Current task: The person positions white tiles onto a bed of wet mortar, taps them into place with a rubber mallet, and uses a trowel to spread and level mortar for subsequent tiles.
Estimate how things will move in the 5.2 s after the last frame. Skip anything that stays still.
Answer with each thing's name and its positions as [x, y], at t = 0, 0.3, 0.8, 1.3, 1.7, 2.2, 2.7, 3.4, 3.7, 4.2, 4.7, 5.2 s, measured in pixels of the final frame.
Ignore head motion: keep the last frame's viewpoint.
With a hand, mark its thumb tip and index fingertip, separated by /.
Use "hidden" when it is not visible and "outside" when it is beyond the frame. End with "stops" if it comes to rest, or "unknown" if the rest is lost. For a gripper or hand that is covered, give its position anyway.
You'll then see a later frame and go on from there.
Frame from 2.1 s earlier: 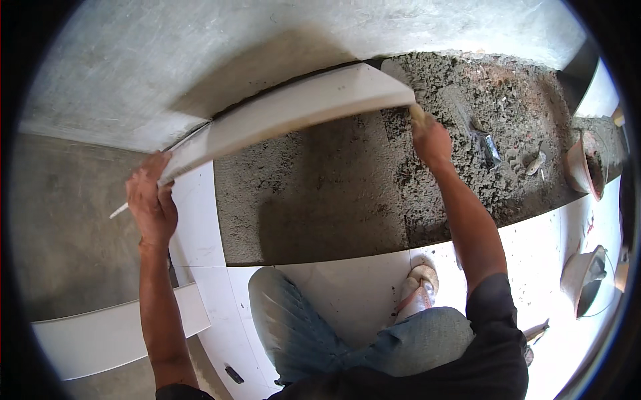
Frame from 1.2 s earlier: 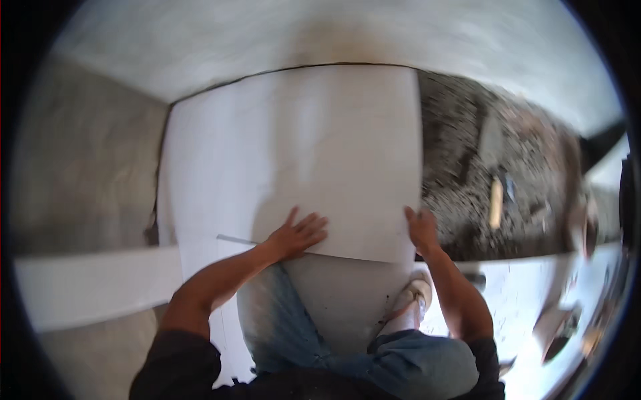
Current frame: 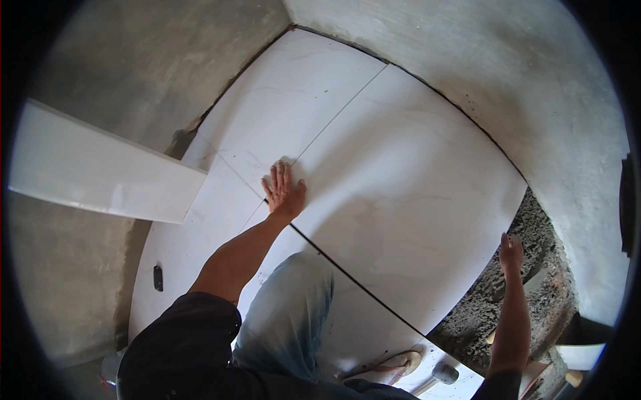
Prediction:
large white marble-look tile: [411, 195] [409, 195] [407, 197] [408, 192] [408, 192] [408, 192] [408, 192] [415, 208] [417, 210] [416, 212] [415, 201] [416, 205]
left hand: [300, 185]/[285, 168] [312, 175]/[295, 155] [398, 99]/[387, 78] [319, 161]/[306, 135] [294, 209]/[277, 185] [296, 238]/[282, 211] [296, 245]/[291, 218] [300, 256]/[294, 232] [303, 256]/[300, 232] [304, 254]/[301, 230] [302, 248]/[295, 223] [301, 250]/[294, 223]
right hand: [505, 233]/[507, 242] [513, 205]/[513, 224] [512, 213]/[516, 223] [524, 205]/[536, 213] [489, 164]/[512, 166] [386, 158]/[414, 143] [403, 194]/[423, 176] [436, 105]/[453, 103] [429, 98]/[445, 89] [420, 123]/[434, 109] [503, 233]/[504, 250] [492, 234]/[500, 254]

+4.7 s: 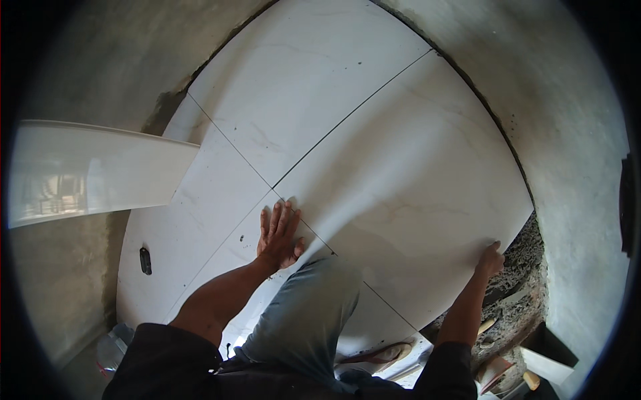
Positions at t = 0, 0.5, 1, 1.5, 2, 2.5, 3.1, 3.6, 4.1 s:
rubber mallet with wooden handle: [413, 367] [413, 367] [413, 367] [405, 361] [489, 313] [484, 281] [513, 230] [529, 229] [512, 225]
left hand: [304, 241]/[297, 212] [303, 244]/[295, 213] [289, 174]/[264, 153] [423, 231]/[434, 206] [411, 274]/[430, 257] [423, 203]/[427, 169] [447, 135]/[447, 104] [446, 94]/[428, 64] [437, 82]/[422, 51]
right hand: [500, 246]/[495, 259] [490, 245]/[492, 262] [417, 345]/[426, 337] [389, 367]/[390, 371] [456, 323]/[455, 315] [451, 295]/[448, 293] [488, 247]/[486, 249] [504, 247]/[499, 249] [490, 242]/[480, 251]

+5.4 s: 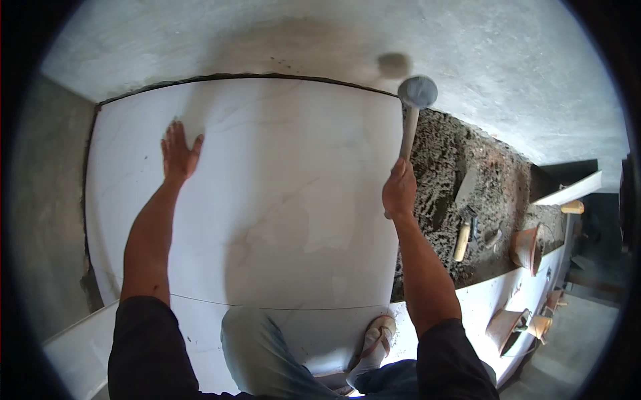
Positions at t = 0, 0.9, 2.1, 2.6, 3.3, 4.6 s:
rubber mallet with wooden handle: [412, 120] [379, 149] [386, 213] [393, 229] [363, 211] [361, 170]
left hand: [200, 136]/[178, 121] [196, 183]/[173, 166] [228, 301]/[221, 279] [361, 297]/[363, 270] [356, 301]/[359, 277] unknown
right hand: [400, 160]/[394, 171] [387, 178]/[380, 201] [387, 246]/[381, 262] [411, 260]/[412, 272] [379, 254]/[381, 256] [378, 212]/[378, 218]

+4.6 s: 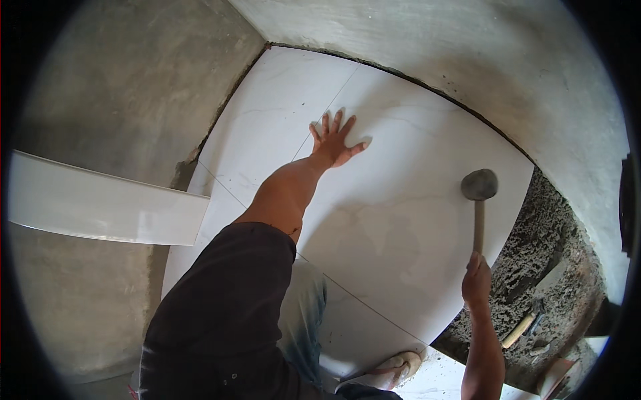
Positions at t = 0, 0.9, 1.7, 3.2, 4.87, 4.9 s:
rubber mallet with wooden handle: [480, 210] [498, 226] [494, 295] [526, 233] hidden hidden
right hand: [476, 254]/[471, 262] [490, 262]/[477, 274] [470, 334]/[456, 341] [524, 245]/[518, 246] [531, 230]/[533, 216] [530, 229]/[531, 217]

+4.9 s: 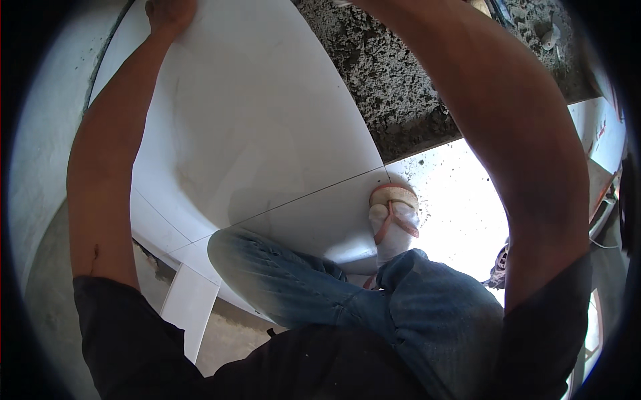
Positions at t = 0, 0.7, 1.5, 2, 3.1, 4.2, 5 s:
left hand: outside outside [185, 4]/outside [187, 23]/[165, 11] [369, 176]/[379, 162] [210, 222]/[199, 230] [111, 111]/[101, 128]
right hand: outside outside outside outside outside/[311, 1] outside outside

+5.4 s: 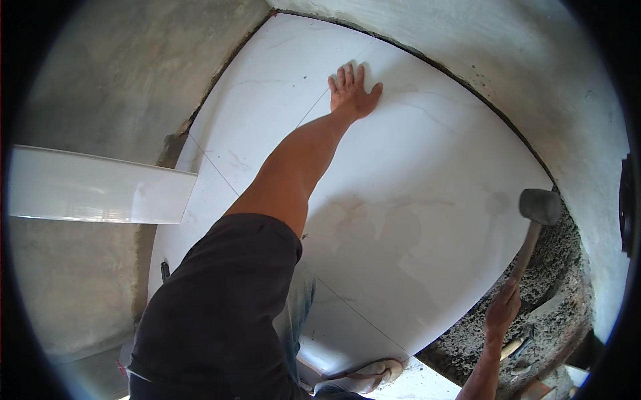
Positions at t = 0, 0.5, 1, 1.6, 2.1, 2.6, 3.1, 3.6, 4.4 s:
rubber mallet with wooden handle: [533, 232] [521, 205] [510, 209] [537, 232] [507, 222] [502, 216] [515, 204] [534, 203] [507, 208]
right hand: [514, 279]/[505, 284] [493, 259]/[490, 267] [487, 262]/[486, 268] [509, 267]/[508, 268] [493, 254]/[497, 260] [494, 257]/[496, 261] [504, 252]/[503, 255] [499, 245]/[497, 252] [494, 252]/[491, 262]

